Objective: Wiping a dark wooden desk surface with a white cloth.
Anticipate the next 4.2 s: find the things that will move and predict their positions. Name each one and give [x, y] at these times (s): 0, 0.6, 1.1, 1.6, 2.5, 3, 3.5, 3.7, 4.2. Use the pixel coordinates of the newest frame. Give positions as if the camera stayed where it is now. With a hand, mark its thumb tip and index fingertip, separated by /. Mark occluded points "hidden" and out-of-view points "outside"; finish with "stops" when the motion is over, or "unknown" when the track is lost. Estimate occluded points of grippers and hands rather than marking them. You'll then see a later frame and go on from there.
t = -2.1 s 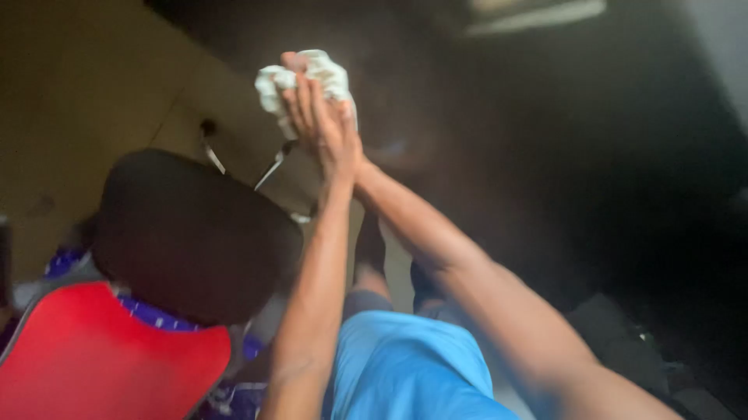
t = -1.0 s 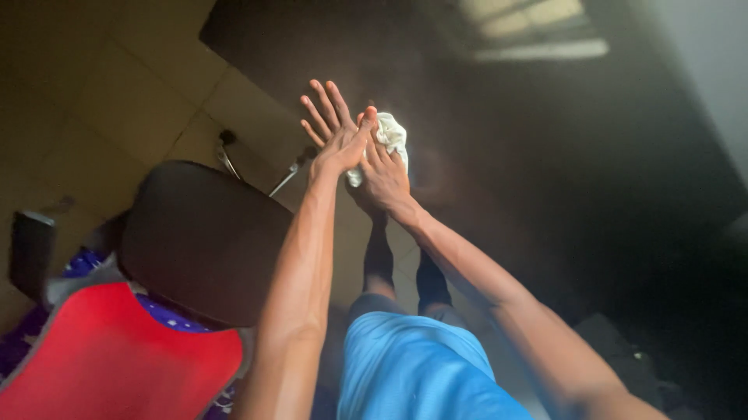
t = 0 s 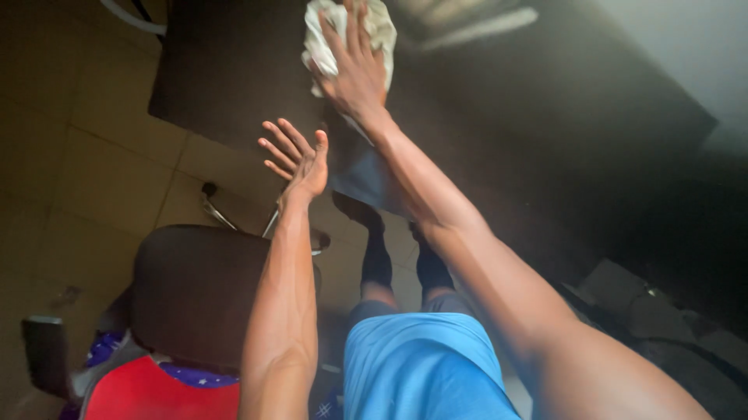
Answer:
white cloth: [348, 47] [556, 217] [360, 73] [591, 123] outside [360, 96] [532, 221] [462, 179] [470, 134]
left hand: [325, 134]/[282, 119] [345, 142]/[279, 121] [334, 137]/[284, 119] [334, 138]/[278, 120] [331, 135]/[283, 120] [318, 134]/[285, 121] [323, 134]/[287, 122] [329, 138]/[291, 126] [338, 134]/[290, 121]
right hand: [310, 72]/[319, 20] [545, 195]/[575, 197] [334, 113]/[340, 60] [560, 122]/[597, 104] outside [357, 141]/[337, 104] [520, 202]/[554, 218] [437, 172]/[471, 158] [458, 173]/[456, 127]

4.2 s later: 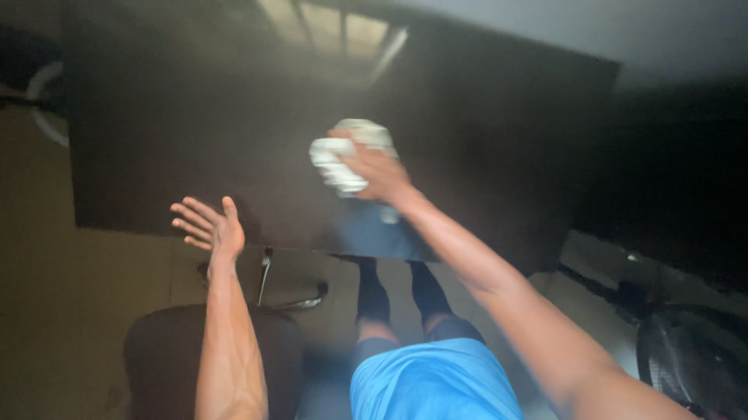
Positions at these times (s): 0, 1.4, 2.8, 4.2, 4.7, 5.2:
white cloth: [353, 156] [485, 105] [524, 220] [547, 208] [529, 106] [574, 136]
left hand: [226, 197]/[185, 198] [320, 219]/[235, 206] [412, 200]/[335, 184] [402, 200]/[325, 186] [412, 208]/[325, 191] [412, 208]/[322, 195]
right hand: [358, 194]/[335, 155] [455, 118]/[471, 81] [494, 239]/[503, 208] [545, 209]/[547, 195] [485, 121]/[526, 68] [547, 126]/[592, 97]

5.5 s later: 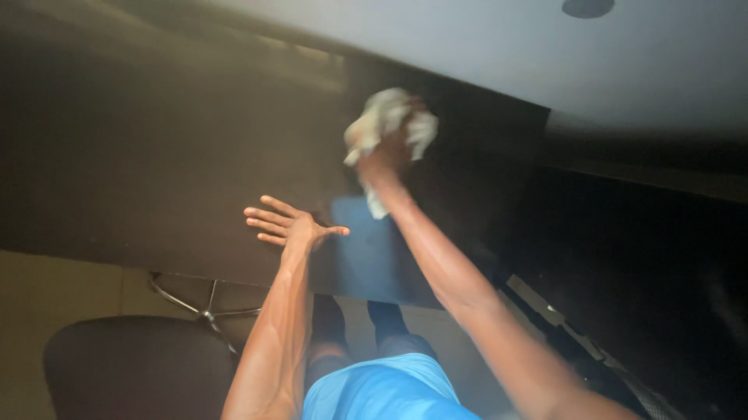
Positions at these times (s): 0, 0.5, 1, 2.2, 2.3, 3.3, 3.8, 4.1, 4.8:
white cloth: [389, 133] [494, 161] [346, 199] [473, 228] [449, 227] [295, 183] [390, 222] [299, 152] [369, 212]
left hand: [346, 226]/[258, 201] [343, 222]/[256, 204] [342, 233]/[256, 210] [389, 248]/[311, 221] [394, 257]/[328, 234] [189, 214]/[167, 192] [185, 207]/[159, 186] [192, 203]/[166, 182] [185, 196]/[159, 174]
right hand: [385, 143]/[412, 118] [431, 164]/[449, 133] [339, 233]/[309, 198] [438, 220]/[468, 203] [417, 216]/[446, 200] [264, 204]/[295, 162] [368, 214]/[401, 194] [262, 155]/[304, 121] [342, 204]/[372, 183]

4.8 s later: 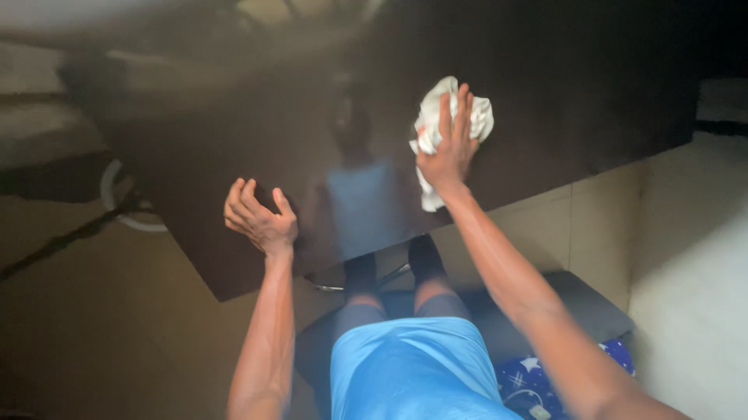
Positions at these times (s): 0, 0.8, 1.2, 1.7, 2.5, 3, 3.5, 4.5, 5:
white cloth: [451, 128] [400, 100] [394, 163] [363, 79] [324, 84] [387, 67] [403, 81] [324, 130] [305, 127]
left hand: [279, 190]/[251, 182] [279, 192]/[253, 183] [280, 190]/[252, 181] [282, 193]/[254, 182] [272, 122]/[253, 104] [272, 87]/[240, 56] [269, 88]/[234, 56] [251, 85]/[227, 55] [248, 83]/[237, 60]
right hand: [418, 134]/[439, 95] [367, 112]/[403, 63] [402, 196]/[369, 166] [329, 102]/[354, 49] [303, 97]/[330, 43] [360, 64]/[387, 28] [368, 92]/[392, 41] [312, 156]/[294, 115] [293, 149]/[271, 109]

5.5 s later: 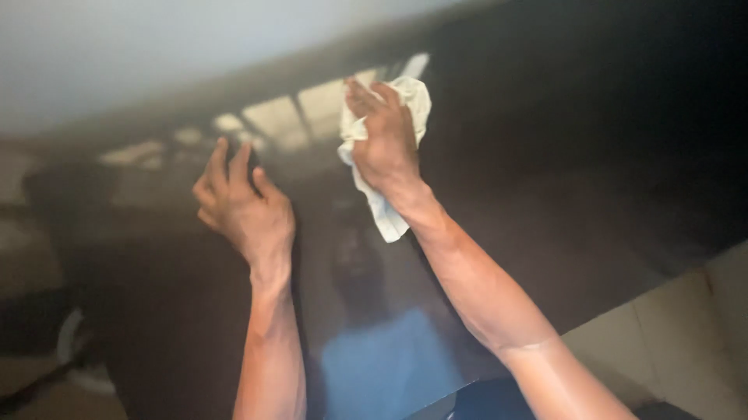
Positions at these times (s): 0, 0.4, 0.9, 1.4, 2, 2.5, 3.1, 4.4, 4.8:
white cloth: [385, 134] [386, 136] [417, 121] [415, 119] [409, 113] [415, 74] [405, 87] [324, 138] [303, 175]
left hand: [263, 169]/[253, 141] [261, 171]/[248, 142] [261, 170]/[248, 141] [261, 168]/[250, 140] [261, 169]/[247, 139] [251, 180]/[235, 139] [244, 181]/[232, 143] [208, 177]/[214, 159] [248, 184]/[237, 154]
right hand: [361, 135]/[348, 89] [342, 123]/[346, 108] [395, 93]/[391, 94] [400, 105]/[380, 106] [384, 97]/[373, 90] [365, 93]/[368, 52] [372, 94]/[386, 23] [306, 166]/[271, 112] [303, 206]/[249, 156]

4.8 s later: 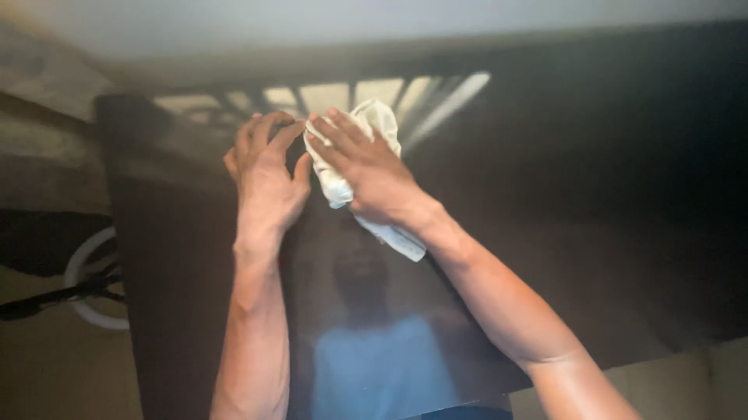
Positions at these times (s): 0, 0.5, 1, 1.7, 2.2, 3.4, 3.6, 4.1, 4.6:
white cloth: [354, 157] [353, 176] [366, 150] [359, 158] [421, 144] [546, 183] [646, 46] [464, 34] [462, 37]
left hand: [303, 158]/[298, 128] [304, 172]/[295, 135] [308, 169]/[291, 131] [323, 167]/[302, 134] [328, 185]/[319, 148] [377, 196]/[369, 134] [381, 194]/[372, 133] [391, 195]/[386, 138] [405, 182]/[394, 125]
right hand: [347, 187]/[309, 131] [337, 211]/[317, 140] [338, 178]/[328, 115] [339, 185]/[318, 129] [385, 162]/[391, 90] [540, 222]/[516, 172] [570, 77]/outside [429, 70]/outside [432, 74]/outside

